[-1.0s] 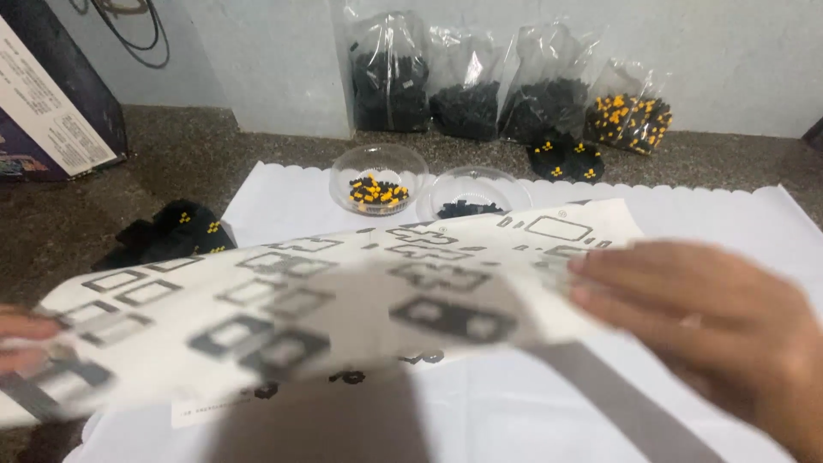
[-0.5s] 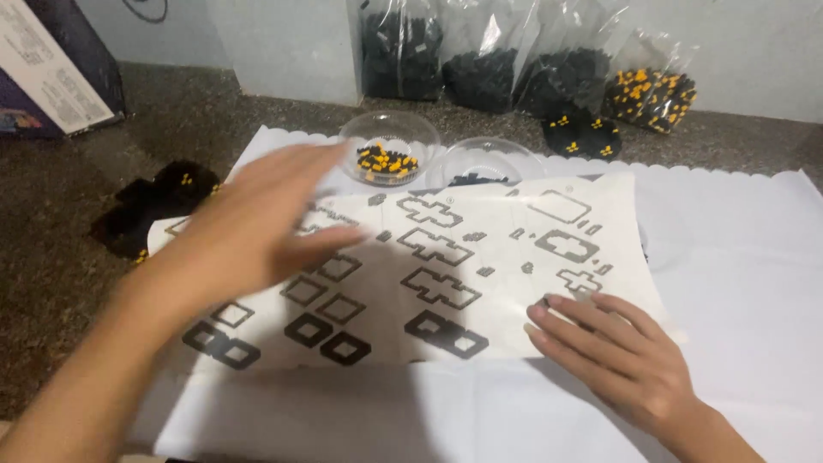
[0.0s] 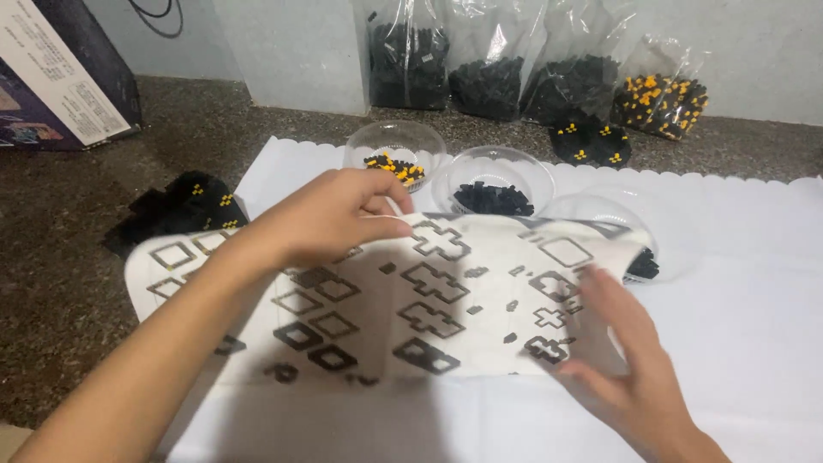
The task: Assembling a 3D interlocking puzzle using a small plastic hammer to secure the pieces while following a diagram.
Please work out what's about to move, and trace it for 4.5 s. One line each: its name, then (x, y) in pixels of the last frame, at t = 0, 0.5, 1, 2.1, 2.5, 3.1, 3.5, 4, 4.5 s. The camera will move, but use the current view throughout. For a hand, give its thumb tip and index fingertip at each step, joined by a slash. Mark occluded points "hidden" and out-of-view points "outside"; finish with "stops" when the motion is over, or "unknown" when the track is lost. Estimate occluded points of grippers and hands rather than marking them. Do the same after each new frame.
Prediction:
white folded instruction sheet with diagrams: (386, 298) (421, 344) (419, 352) (444, 373) (436, 382) (453, 382) (430, 384) (435, 399) (460, 399)
left hand: (406, 229)/(406, 221) (436, 267)/(440, 258) (450, 279)/(451, 246) (409, 451)/(412, 341) (444, 456)/(437, 388) (411, 308)/(410, 295) (422, 307)/(421, 306) (362, 349)/(329, 324) (343, 336)/(304, 318)
right hand: (560, 374)/(581, 284) (639, 309)/(639, 287) (656, 345)/(634, 324) (652, 424)/(684, 352) outside/(689, 365) (492, 342)/(487, 296) (498, 346)/(490, 335) (545, 355)/(546, 356) (603, 342)/(606, 356)

